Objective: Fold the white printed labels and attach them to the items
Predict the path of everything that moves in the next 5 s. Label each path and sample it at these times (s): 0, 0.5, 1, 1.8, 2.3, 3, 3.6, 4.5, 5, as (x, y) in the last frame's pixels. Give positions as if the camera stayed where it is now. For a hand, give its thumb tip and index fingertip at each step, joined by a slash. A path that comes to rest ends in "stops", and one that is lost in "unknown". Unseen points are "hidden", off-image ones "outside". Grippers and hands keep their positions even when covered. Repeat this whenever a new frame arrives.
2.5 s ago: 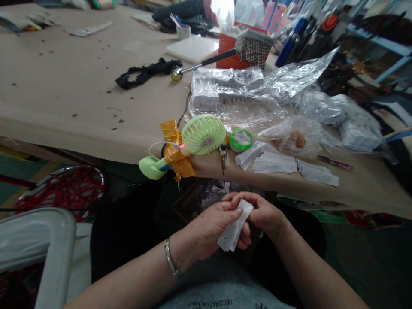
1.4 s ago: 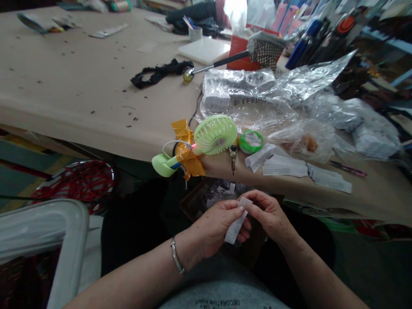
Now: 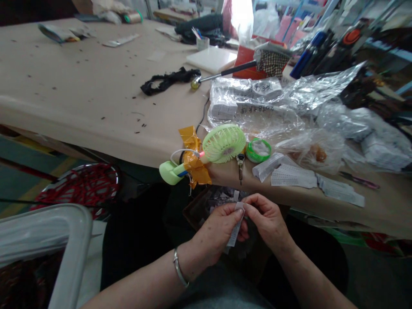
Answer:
stack of white printed labels: (236, 225) (238, 195) (240, 189) (239, 188) (238, 194) hidden hidden hidden hidden
white printed label: hidden hidden hidden hidden hidden (256, 207) (259, 212) (254, 220) (256, 222)
white printed label: hidden hidden hidden hidden hidden hidden (283, 191) (257, 220) (257, 222)
left hand: (248, 211)/(249, 220) (238, 192)/(242, 197) (237, 188)/(240, 194) (237, 189)/(240, 197) (232, 202)/(237, 203) (263, 196)/(266, 199) (266, 199)/(273, 206) (265, 205)/(266, 211) (264, 208)/(268, 215)
right hand: (244, 206)/(244, 209) (243, 192)/(242, 195) (244, 189)/(243, 192) (244, 192)/(242, 192) (264, 187)/(262, 179) (276, 204)/(272, 193) (286, 200)/(279, 197) (321, 203)/(335, 188) (339, 208)/(338, 200)

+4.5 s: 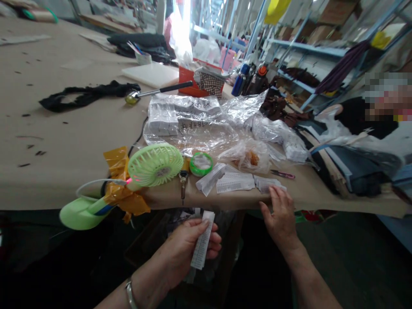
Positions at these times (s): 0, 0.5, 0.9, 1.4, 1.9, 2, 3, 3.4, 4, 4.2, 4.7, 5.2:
white printed label: hidden (271, 192) (196, 250) (196, 252) (201, 254) (202, 256) (195, 251) (191, 249) (181, 221) (182, 216) (182, 211) (183, 208)
left hand: (211, 221)/(214, 227) (211, 224)/(215, 230) (211, 228)/(212, 229) (209, 226)/(212, 229) (212, 231)/(215, 247) (213, 233)/(215, 252) (209, 232)/(210, 240) (201, 228)/(204, 240) (183, 222)/(189, 224) (179, 217)/(185, 219) (178, 212)/(185, 216) (179, 209)/(184, 214)
right hand: (259, 203)/(266, 187) (269, 204)/(266, 199) (204, 248)/(194, 253) (204, 250)/(194, 255) (210, 241)/(203, 222) (208, 246)/(200, 228) (206, 234)/(199, 218) (202, 227)/(201, 224) (186, 217)/(187, 221) (186, 215)/(186, 219) (187, 210)/(186, 214) (187, 208)/(186, 212)

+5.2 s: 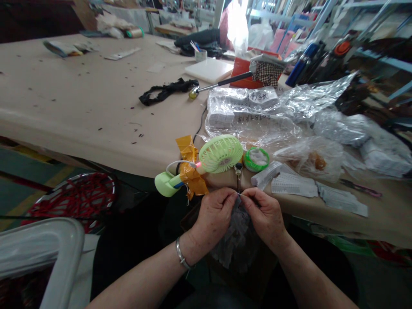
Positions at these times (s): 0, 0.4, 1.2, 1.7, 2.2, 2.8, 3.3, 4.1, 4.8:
white printed label: hidden hidden (261, 214) (259, 220) (266, 230) (256, 230) (256, 235) (252, 236) hidden
white printed label: hidden hidden hidden (285, 192) (273, 218) (260, 230) (259, 235) (253, 235) hidden
white printed label: hidden hidden hidden hidden hidden hidden (346, 205) (250, 240) (258, 249)
left hand: (236, 197)/(240, 203) (232, 207)/(236, 202) (268, 202)/(269, 205) (265, 208)/(267, 210) (274, 212)/(281, 217) (269, 216)/(271, 221) (268, 221)/(270, 226) (268, 224)/(268, 227) (272, 233)/(275, 248)
right hand: (243, 198)/(241, 201) (263, 203)/(261, 197) (272, 226)/(263, 225) (286, 201)/(281, 197) (282, 228)/(275, 230) (319, 218)/(328, 201) (344, 216)/(337, 207) (256, 242)/(247, 245) (269, 244)/(255, 223)

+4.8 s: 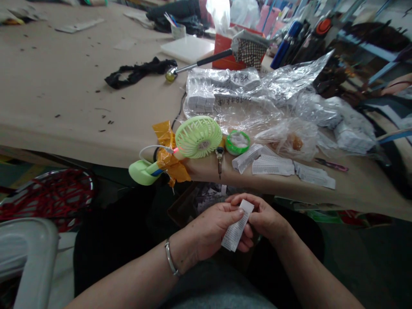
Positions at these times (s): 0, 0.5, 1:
white printed label: (237, 226) (233, 223) (225, 218)
left hand: (249, 211)/(252, 223) (244, 208)/(245, 218) (235, 204)/(236, 212)
right hand: (246, 221)/(235, 204) (241, 213)/(234, 194) (237, 202)/(233, 191)

